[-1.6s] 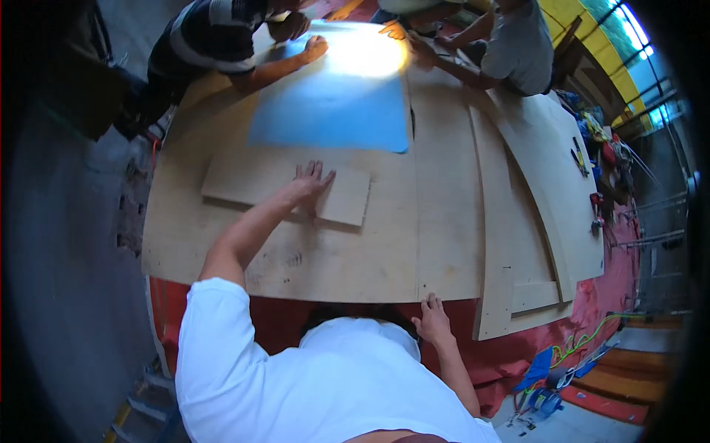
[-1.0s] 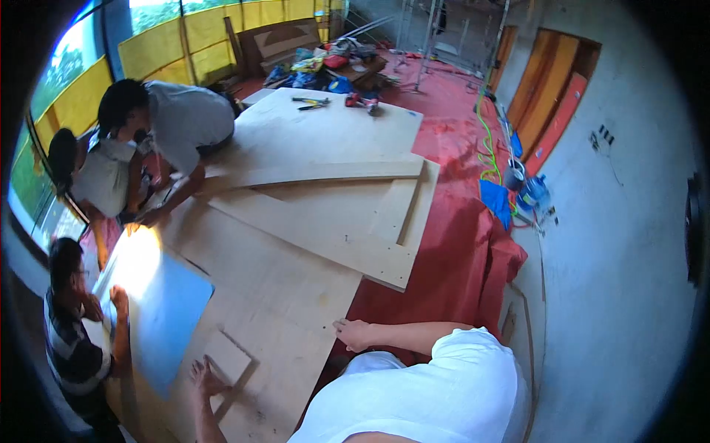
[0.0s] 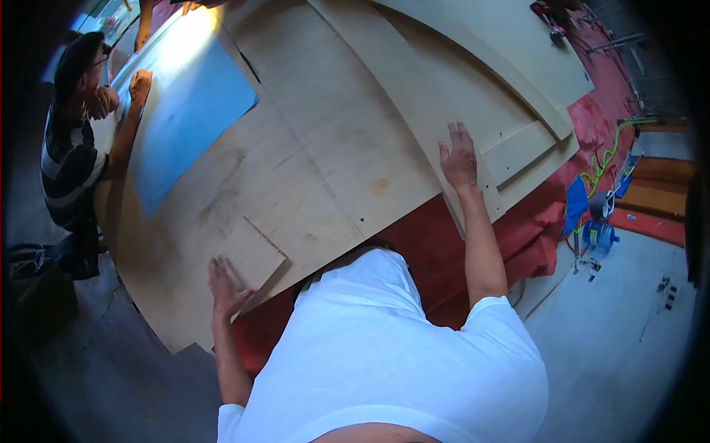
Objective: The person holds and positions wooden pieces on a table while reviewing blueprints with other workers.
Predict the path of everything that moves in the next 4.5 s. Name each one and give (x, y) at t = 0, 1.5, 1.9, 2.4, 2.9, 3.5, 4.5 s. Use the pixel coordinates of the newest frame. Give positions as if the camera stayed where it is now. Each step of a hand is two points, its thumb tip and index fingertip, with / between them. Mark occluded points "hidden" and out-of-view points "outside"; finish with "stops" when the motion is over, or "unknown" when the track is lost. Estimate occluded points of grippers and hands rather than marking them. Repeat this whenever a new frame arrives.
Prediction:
left hand: (252, 289)/(217, 256) (204, 294)/(194, 305) stops
right hand: (441, 143)/(451, 123) (445, 109)/(448, 103) (445, 110)/(450, 103) (444, 110)/(449, 103) (447, 110)/(449, 105) stops

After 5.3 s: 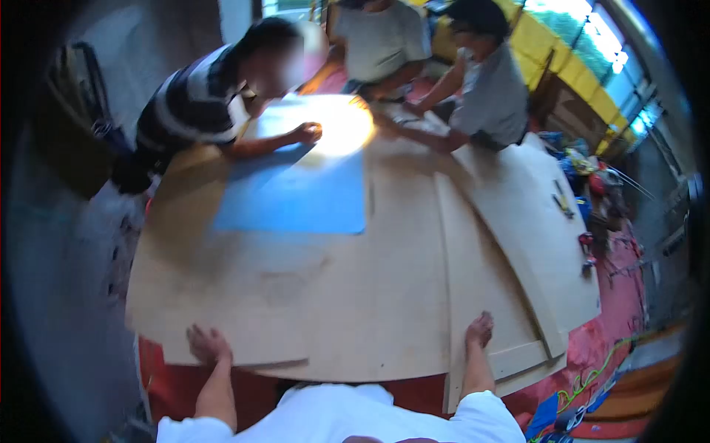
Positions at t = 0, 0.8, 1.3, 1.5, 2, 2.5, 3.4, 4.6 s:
right hand: (480, 318)/(484, 314) (481, 316)/(485, 312) (482, 315)/(485, 312) (481, 316)/(485, 312) (453, 326)/(467, 317) stops

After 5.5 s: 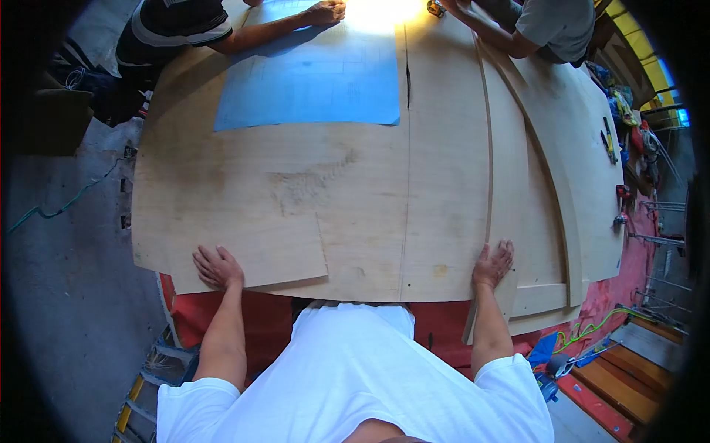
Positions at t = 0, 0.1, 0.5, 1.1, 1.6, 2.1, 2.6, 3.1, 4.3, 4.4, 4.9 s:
small rectangular plywood board: (247, 254) (247, 253) (245, 254) (245, 254) (246, 250) (319, 226) (353, 212) (348, 211) stops
left hand: (217, 247)/(198, 247) (217, 247)/(198, 246) (217, 247)/(198, 248) (212, 248)/(196, 246) (188, 254)/(180, 259) (235, 251)/(226, 249) (278, 212)/(263, 201) stops
right hand: (487, 247)/(504, 241) (487, 247)/(504, 241) (488, 247)/(505, 241) (487, 246)/(504, 241) (487, 246)/(504, 241) (475, 240)/(493, 231) (416, 219)/(426, 198) (421, 217)/(425, 197) (422, 217)/(426, 196) unknown

